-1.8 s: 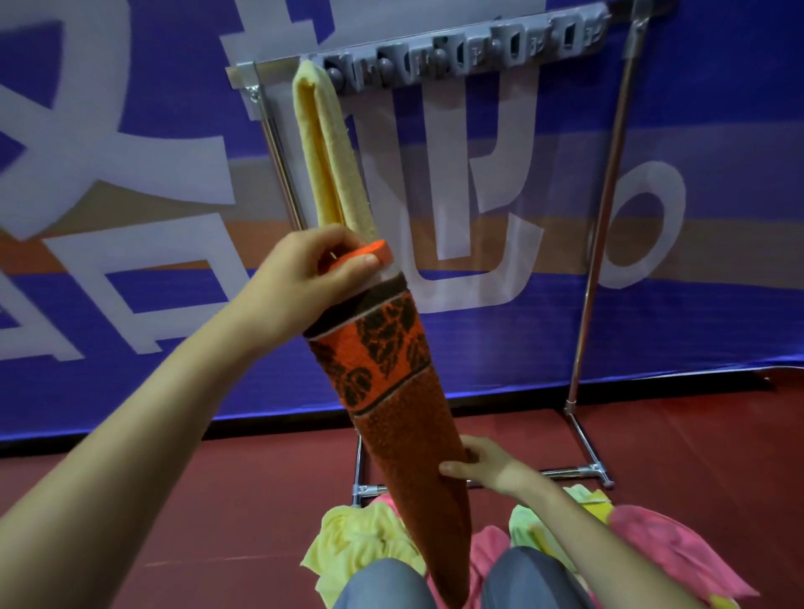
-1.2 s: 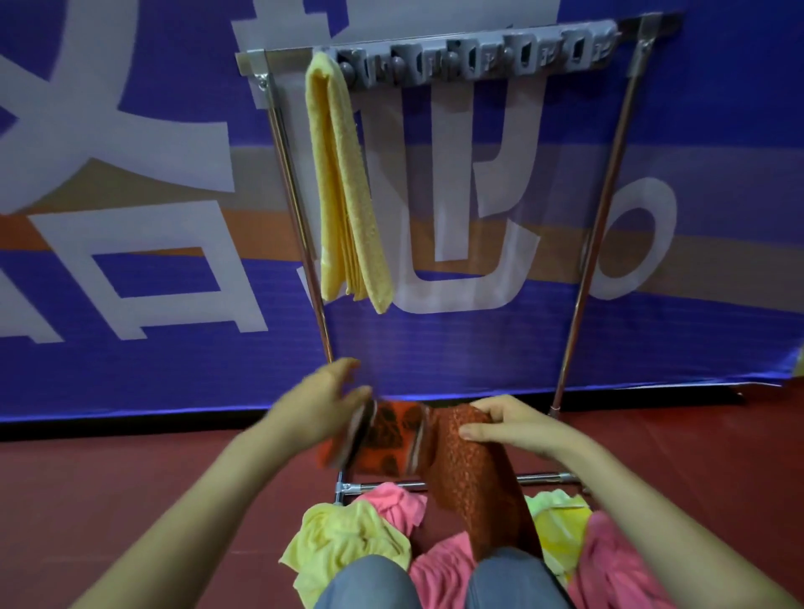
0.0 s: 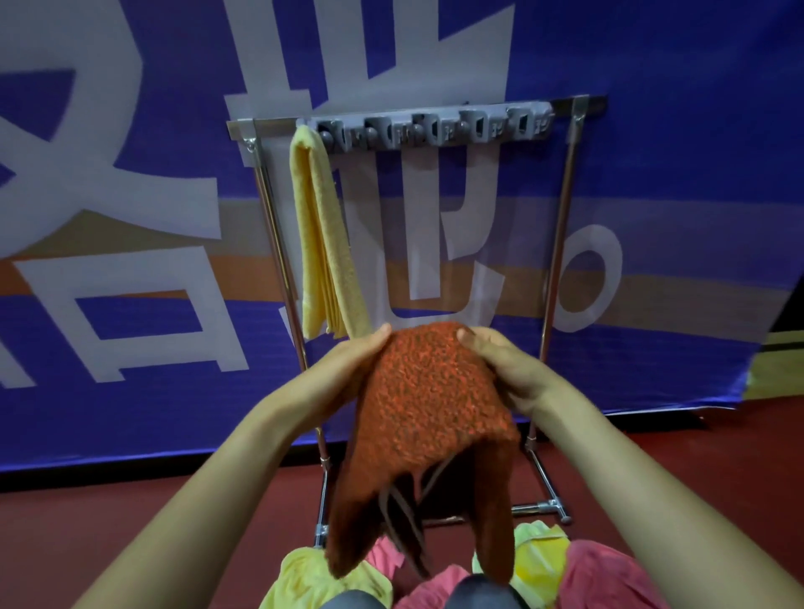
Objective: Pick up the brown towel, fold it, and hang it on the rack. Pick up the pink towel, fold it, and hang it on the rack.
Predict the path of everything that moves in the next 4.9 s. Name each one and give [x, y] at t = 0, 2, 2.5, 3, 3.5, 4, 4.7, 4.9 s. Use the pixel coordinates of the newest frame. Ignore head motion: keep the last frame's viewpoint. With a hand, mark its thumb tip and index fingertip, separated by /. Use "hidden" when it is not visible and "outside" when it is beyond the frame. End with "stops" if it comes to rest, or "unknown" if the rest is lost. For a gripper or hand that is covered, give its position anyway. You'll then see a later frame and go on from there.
brown patterned towel: [425, 421] hidden [369, 236] stops
pink towel: [605, 580] [605, 580] [605, 580] [605, 580] [605, 580] outside [514, 557] [515, 603]

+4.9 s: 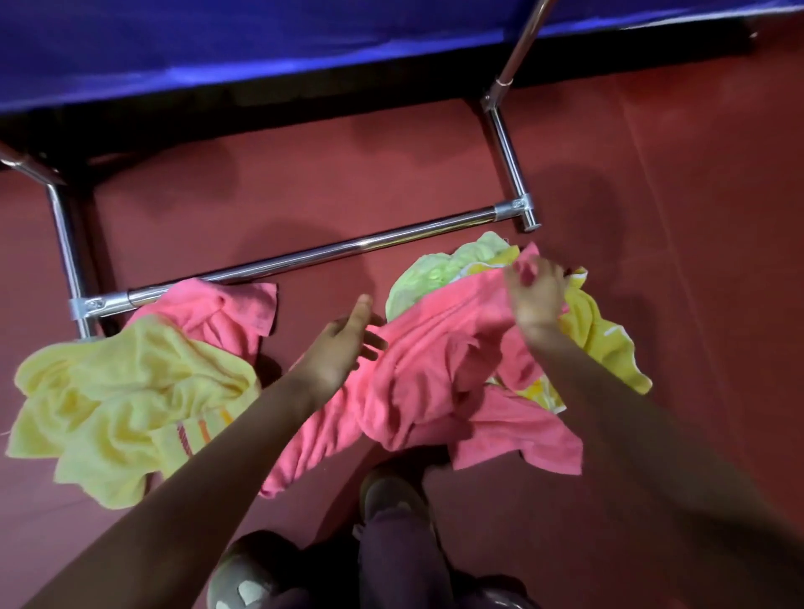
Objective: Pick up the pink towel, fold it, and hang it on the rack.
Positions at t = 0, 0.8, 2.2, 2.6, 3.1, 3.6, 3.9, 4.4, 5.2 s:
pink towel: [452, 364] [445, 404] hidden hidden hidden hidden hidden hidden hidden
left hand: [359, 290]/[390, 320] [353, 244]/[370, 201] unknown
right hand: [509, 268]/[519, 271] [442, 267]/[422, 244] unknown

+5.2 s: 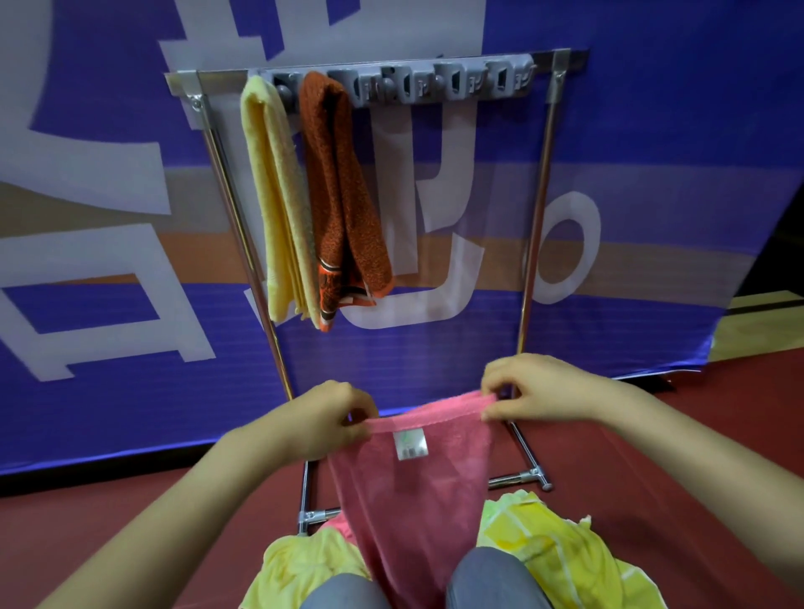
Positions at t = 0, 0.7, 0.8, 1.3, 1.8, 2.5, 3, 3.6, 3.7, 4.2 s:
pink towel: [415, 500] [435, 488] [433, 483] [433, 426] [404, 411] [408, 492] [406, 466] [391, 484] [396, 485] [382, 449]
left hand: [377, 422]/[381, 420] [358, 399]/[374, 397] [356, 389]/[370, 390] [326, 277]/[343, 268] [331, 286]/[342, 299] [394, 344]/[397, 376] [382, 365]/[406, 367] [398, 354]/[390, 350] [397, 351]/[390, 360] [387, 275]/[371, 298]
right hand: [476, 418]/[485, 412] [473, 394]/[460, 374] [468, 389]/[467, 385] [469, 256]/[476, 262] [457, 274]/[465, 279] [389, 383]/[383, 370] [420, 369]/[426, 331] [385, 377]/[380, 381] [386, 377]/[381, 379] [393, 450]/[385, 441]

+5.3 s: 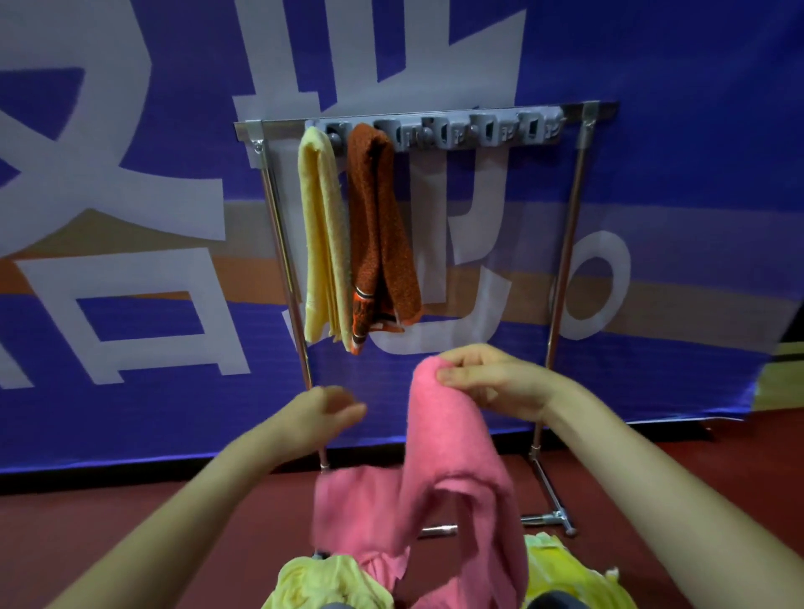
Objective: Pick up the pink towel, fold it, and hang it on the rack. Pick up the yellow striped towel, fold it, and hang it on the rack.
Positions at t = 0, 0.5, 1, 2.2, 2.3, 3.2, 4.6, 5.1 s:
pink towel: [450, 458] [470, 419] [472, 435] [428, 172] [425, 178] [427, 242] stops
yellow towel with white stripes: [568, 575] [568, 575] [568, 575] [568, 575] [568, 575] [568, 575] [575, 603] [556, 580]
left hand: [365, 401]/[363, 415] [474, 297]/[490, 325] [455, 300]/[479, 326] [415, 111]/[434, 119] unknown
right hand: [430, 381]/[419, 388] [454, 320]/[444, 344] [467, 293]/[433, 314] [428, 120]/[414, 132] [422, 120]/[410, 132] [459, 299]/[453, 291] outside/[513, 603] [487, 561]/[488, 569]

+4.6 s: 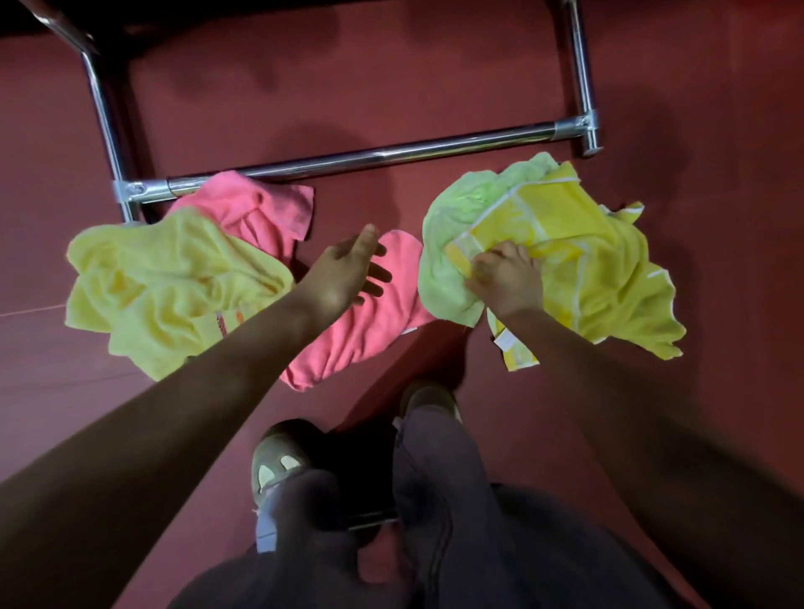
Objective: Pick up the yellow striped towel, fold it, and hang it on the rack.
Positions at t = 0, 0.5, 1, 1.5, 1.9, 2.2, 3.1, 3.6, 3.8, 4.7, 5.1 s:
yellow towel with white stripes: [572, 266] [578, 270] [481, 254] [401, 108] [205, 48] [226, 164] [368, 265] [351, 240] [354, 243] [440, 16] outside
left hand: [373, 218]/[393, 246] [384, 242]/[366, 217] unknown
right hand: [469, 281]/[476, 266] [461, 251]/[459, 258] unknown

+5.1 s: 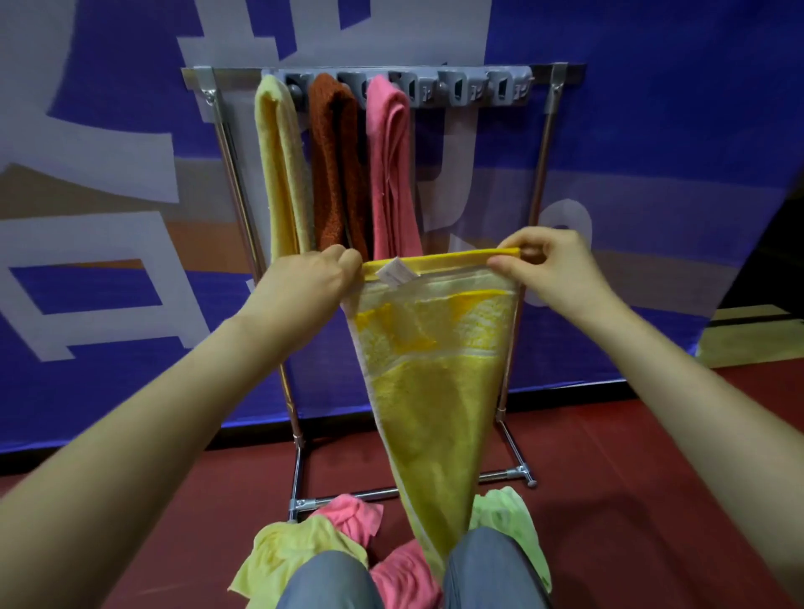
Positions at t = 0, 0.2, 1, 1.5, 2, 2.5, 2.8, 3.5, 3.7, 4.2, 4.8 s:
yellow towel with white stripes: [433, 396] [428, 405] [423, 451] [409, 475] [406, 469] [409, 471] [422, 480] [407, 502] [403, 499] [415, 473] [415, 454]
left hand: [329, 272]/[344, 266] [363, 276]/[348, 281] [374, 336]/[370, 364] [377, 362]/[375, 388] [345, 349]/[346, 373] [363, 365]/[365, 388] [392, 370]/[389, 386] [432, 404]/[411, 408] [406, 399]/[409, 405] [394, 359]/[397, 376] [430, 314]/[420, 313]
right hand: [484, 259]/[490, 256] [483, 273]/[490, 272] [442, 337]/[455, 343] [423, 374]/[432, 375] [456, 359]/[443, 355] [422, 358]/[458, 380] [427, 363]/[458, 390] [419, 376]/[428, 406] [415, 383]/[409, 398] [428, 376]/[429, 372] [409, 333]/[403, 328]

